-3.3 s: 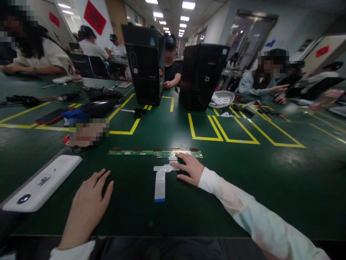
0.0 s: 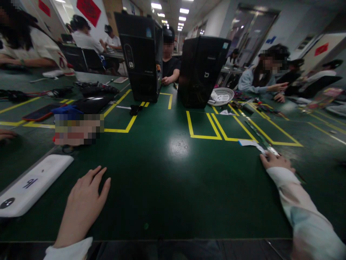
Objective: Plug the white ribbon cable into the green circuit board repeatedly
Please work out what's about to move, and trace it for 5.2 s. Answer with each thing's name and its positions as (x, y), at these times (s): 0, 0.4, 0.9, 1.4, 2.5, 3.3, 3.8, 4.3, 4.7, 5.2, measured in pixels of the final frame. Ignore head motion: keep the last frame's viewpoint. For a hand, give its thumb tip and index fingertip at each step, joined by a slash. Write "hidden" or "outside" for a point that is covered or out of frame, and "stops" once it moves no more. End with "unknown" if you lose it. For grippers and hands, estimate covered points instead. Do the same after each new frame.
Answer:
long green circuit board: (268, 147) (268, 146) (268, 146) (269, 147) (269, 147) (269, 147) (269, 147) (270, 148) (258, 153) (256, 152)
white ribbon cable: (253, 144) (253, 144) (252, 146) (245, 145) (136, 188) (131, 195) stops
right hand: (262, 152)/(267, 153) (261, 152)/(267, 151) (260, 150)/(265, 153) (254, 151)/(256, 149) (154, 185)/(148, 173) (158, 191)/(148, 174) (230, 139)/(239, 135) (256, 146)/(265, 149) (254, 161)/(261, 157) (274, 164)/(282, 166)

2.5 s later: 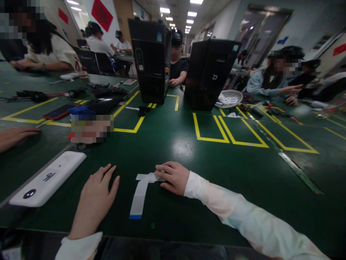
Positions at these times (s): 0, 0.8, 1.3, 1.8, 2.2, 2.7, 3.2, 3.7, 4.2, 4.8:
long green circuit board: (280, 153) (280, 153) (280, 153) (282, 153) (268, 158) (267, 158) (261, 158) (230, 152) (186, 153) (167, 153)
white ribbon cable: (142, 188) (138, 194) stops
right hand: (161, 186)/(155, 174) (164, 192)/(155, 174) (239, 143)/(248, 139) (266, 151)/(276, 155) (264, 167)/(272, 162) (286, 171)/(295, 173) (297, 168)/(296, 164) (264, 165)/(259, 158) (220, 163)/(216, 155) (200, 168)/(198, 157)

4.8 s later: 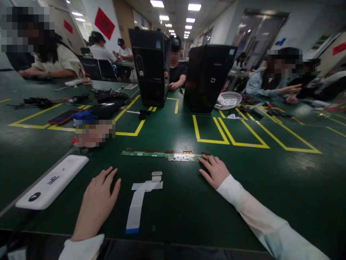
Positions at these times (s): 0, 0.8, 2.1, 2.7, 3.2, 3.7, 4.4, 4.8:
white ribbon cable: (139, 196) (139, 196) (171, 178) (174, 178) (169, 177) (169, 177) (166, 179) (166, 179)
left hand: (120, 180)/(116, 170) (120, 180)/(115, 170) (184, 181)/(187, 172) (184, 182)/(185, 168) (184, 181)/(185, 168) (184, 179)/(186, 167) (167, 166)/(168, 157) (138, 184)/(138, 172)
right hand: (200, 169)/(198, 159) (191, 166)/(187, 160) (191, 169)/(186, 161) unknown

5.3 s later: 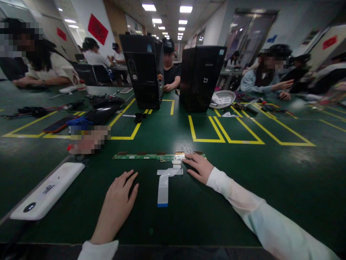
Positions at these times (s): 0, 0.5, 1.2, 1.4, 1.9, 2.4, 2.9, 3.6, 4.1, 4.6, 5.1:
long green circuit board: (159, 157) (159, 157) (158, 157) (158, 157) (157, 158) (159, 159) (191, 160) (273, 173) (283, 168) (281, 151) (282, 153)
white ribbon cable: (164, 181) (164, 181) (164, 181) (164, 181) (164, 181) (166, 182) (204, 186) (263, 185) (262, 167) (262, 149) (262, 154)
right hand: (188, 171)/(182, 161) (188, 170)/(182, 161) (180, 181)/(173, 168) (179, 182)/(173, 168) (179, 181)/(173, 168) (182, 181)/(176, 168) (220, 187)/(211, 173) (285, 202)/(277, 186) (278, 181)/(280, 175) (275, 158)/(280, 157) (274, 158)/(279, 159)

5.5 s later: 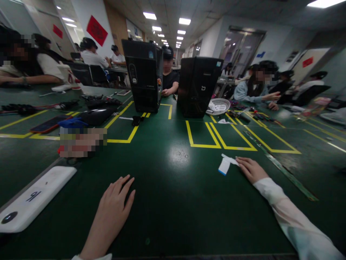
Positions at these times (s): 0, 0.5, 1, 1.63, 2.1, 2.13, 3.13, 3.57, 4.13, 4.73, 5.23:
long green circuit board: (273, 159) (273, 159) (273, 159) (274, 159) (266, 163) (264, 164) (247, 168) (212, 162) (161, 164) (159, 163) (163, 165)
white ribbon cable: (227, 162) (162, 195) (149, 212) stops
right hand: (240, 165)/(235, 161) (182, 192)/(174, 179) (177, 206)/(167, 182) (259, 157)/(272, 158) (253, 164)/(260, 161) (252, 166)/(259, 162) (275, 175)/(282, 171) (247, 173)/(245, 163) (197, 183)/(194, 166) (186, 172)/(183, 163) (184, 177)/(180, 166)

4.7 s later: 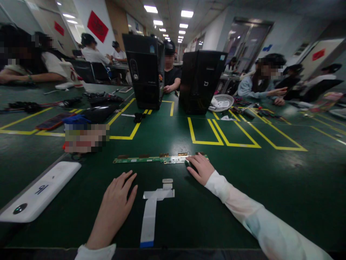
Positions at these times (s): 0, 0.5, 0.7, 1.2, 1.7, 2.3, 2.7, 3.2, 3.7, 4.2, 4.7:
long green circuit board: (161, 159) (163, 160) (164, 161) (166, 160) (162, 156) (161, 157) (160, 157) (162, 159) (162, 161) (160, 160) (193, 165)
white ribbon cable: (151, 207) (151, 207) (151, 207) (175, 181) (171, 181) (165, 180) (165, 180) (164, 186) (164, 186) (164, 186) (202, 195)
left hand: (137, 187)/(136, 174) (139, 190)/(141, 175) (155, 200)/(162, 184) (176, 190)/(181, 177) (180, 189)/(180, 174) (182, 188)/(181, 173) (185, 189)/(181, 172) (168, 170)/(171, 160) (125, 195)/(127, 181) (133, 186)/(131, 173) (132, 187)/(131, 174)
right hand: (188, 168)/(185, 160) (186, 173)/(182, 163) (185, 174)/(182, 163) (185, 176)/(182, 163) (186, 176)/(183, 164) (187, 177)/(182, 164) (188, 178)/(182, 164) (187, 175)/(182, 164) (186, 175)/(180, 166) (179, 184)/(174, 170) (219, 190)/(210, 179)

